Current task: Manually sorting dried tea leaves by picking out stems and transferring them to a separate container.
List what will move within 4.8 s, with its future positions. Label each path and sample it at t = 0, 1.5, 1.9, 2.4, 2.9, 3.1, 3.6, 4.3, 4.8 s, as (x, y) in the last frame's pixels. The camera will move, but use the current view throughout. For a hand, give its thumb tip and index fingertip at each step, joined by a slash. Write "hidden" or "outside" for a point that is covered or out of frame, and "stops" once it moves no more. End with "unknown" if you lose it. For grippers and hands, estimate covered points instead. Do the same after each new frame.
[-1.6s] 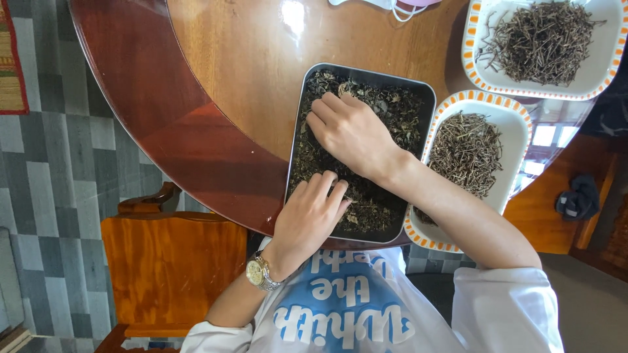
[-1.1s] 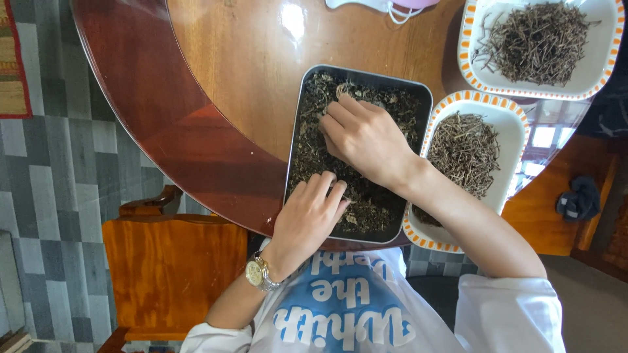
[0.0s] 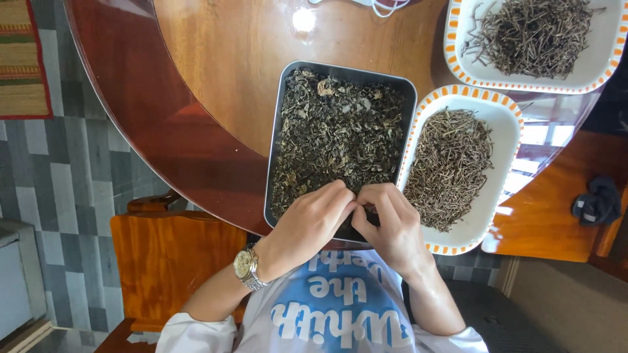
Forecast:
small bunch of dried tea stems: (355, 203) hidden hidden hidden hidden (347, 198) (341, 193) (369, 204) hidden
left hand: (352, 204)/(349, 209) (317, 170)/(315, 169) (282, 111)/(283, 114) (285, 119)/(291, 114) (320, 182)/(329, 178) (338, 206)/(346, 201) (333, 204)/(343, 200) (311, 178)/(317, 174) (324, 181)/(336, 179)
right hand: (361, 199)/(357, 201) (354, 196)/(354, 195) (357, 201)/(359, 198) (359, 203)/(360, 198) (354, 200)/(356, 196) (348, 196)/(347, 192) (344, 197)/(341, 191) (371, 204)/(366, 196) (397, 206)/(396, 203)

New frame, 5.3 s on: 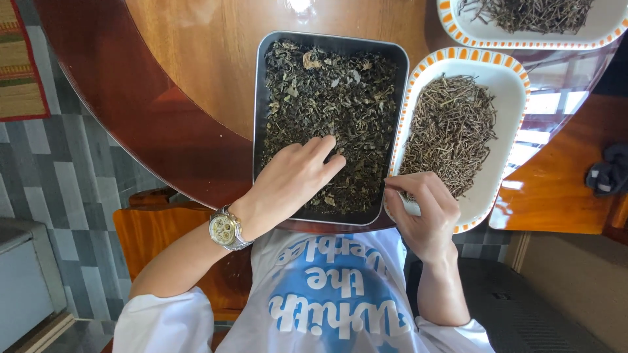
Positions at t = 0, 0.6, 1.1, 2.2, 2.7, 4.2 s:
left hand: (316, 162)/(336, 162) (326, 179)/(330, 178) (331, 183)/(335, 180) (336, 187)/(341, 184) (334, 189)/(335, 188) (331, 145)/(323, 135)
right hand: (388, 184)/(387, 179) (352, 185)/(354, 178) (345, 179)/(345, 179) (348, 183)/(347, 185) (347, 187)/(343, 189) (387, 203)/(390, 204)

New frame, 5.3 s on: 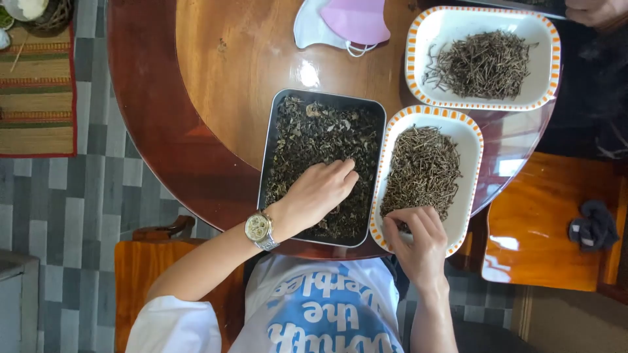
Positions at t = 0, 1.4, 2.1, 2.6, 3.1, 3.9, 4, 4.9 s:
left hand: (335, 188)/(346, 181) (336, 210)/(353, 200) (307, 190)/(327, 177) (312, 222)/(330, 184) (298, 196)/(319, 186) (267, 157)/(272, 161) (267, 157)/(274, 162) (320, 135)/(323, 128)
right hand: (388, 217)/(390, 218) (375, 218)/(376, 223) (394, 212)/(398, 219) stops

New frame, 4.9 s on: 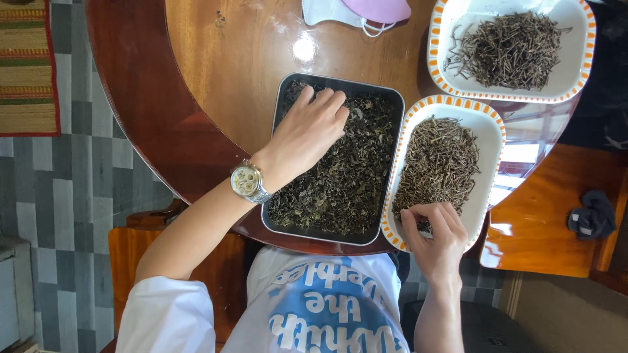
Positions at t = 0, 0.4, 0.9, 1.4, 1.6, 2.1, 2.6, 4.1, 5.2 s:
left hand: (331, 126)/(334, 119) (333, 133)/(346, 119) (334, 132)/(342, 122) (330, 133)/(329, 121) (337, 142)/(340, 122) (332, 126)/(341, 107) (328, 137)/(337, 133) (332, 136)/(335, 136) (348, 189)/(356, 183)

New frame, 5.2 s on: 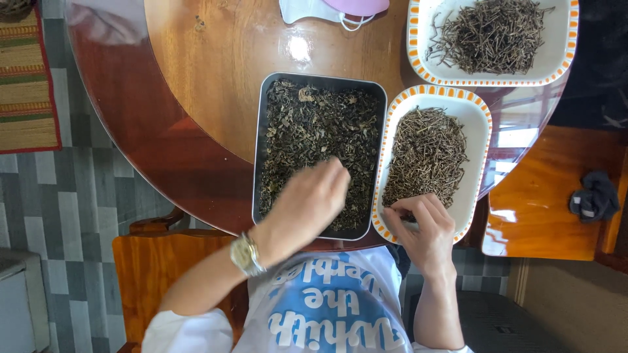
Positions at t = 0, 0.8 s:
left hand: (334, 185)/(342, 179) (384, 209)/(384, 210)

